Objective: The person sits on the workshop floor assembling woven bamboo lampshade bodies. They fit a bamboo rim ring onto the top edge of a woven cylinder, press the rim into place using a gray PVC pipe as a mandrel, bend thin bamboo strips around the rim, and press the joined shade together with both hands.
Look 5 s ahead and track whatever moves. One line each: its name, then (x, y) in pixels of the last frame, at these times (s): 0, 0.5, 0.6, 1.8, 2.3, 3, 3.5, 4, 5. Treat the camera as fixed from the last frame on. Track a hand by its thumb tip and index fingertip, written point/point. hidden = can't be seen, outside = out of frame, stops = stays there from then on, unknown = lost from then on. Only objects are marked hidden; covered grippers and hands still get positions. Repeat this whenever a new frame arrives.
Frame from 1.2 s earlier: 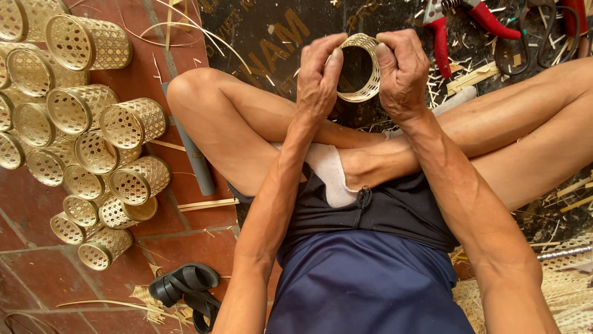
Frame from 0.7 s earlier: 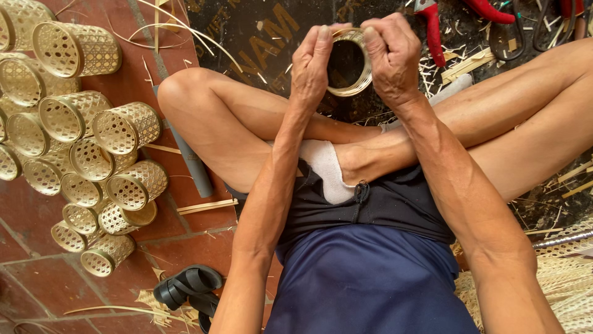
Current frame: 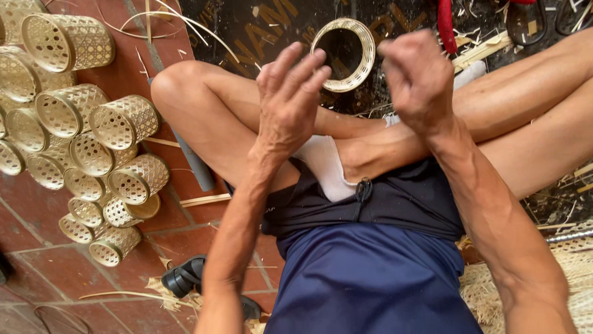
open woven bamboo cylinder with rim: (343, 55) (338, 61) (338, 61) (343, 101) (326, 91) (367, 27) (368, 36) (366, 36) (358, 52)
left hand: (316, 90)/(320, 66) (331, 94)/(330, 83) (333, 95)/(334, 83) (319, 108)/(324, 105) (341, 135)/(337, 123) (368, 69)/(370, 58) (370, 76)/(374, 63) (372, 77)/(376, 67) (359, 89)/(365, 81)
right hand: (383, 58)/(381, 49) (365, 77)/(371, 77) (365, 78)/(370, 78) (343, 119)/(356, 65) (396, 93)/(399, 60) (397, 22)/(397, 12) (398, 16)/outside (392, 16)/(398, 8) outside

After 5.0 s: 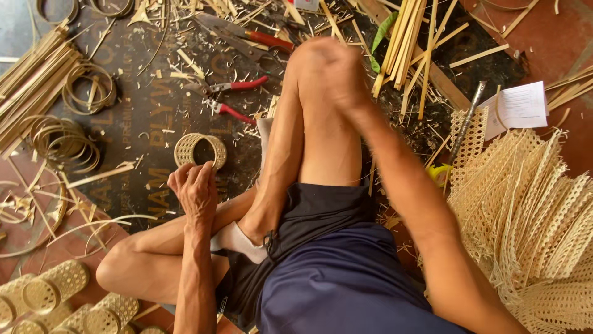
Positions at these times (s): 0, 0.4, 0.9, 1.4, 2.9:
open woven bamboo cylinder with rim: (200, 153) (189, 137) stops
gray PVC pipe: (123, 276) (123, 276) (123, 276) (92, 300) (172, 141)
thin bamboo strip: hidden hidden hidden (274, 52) (255, 157)
left hand: (214, 168)/(211, 163) (200, 170)/(186, 160) (159, 279)/(145, 289) (136, 289)/(137, 289) (190, 173)/(218, 169)
right hand: (312, 58)/(306, 52) (358, 42)/(365, 47) unknown

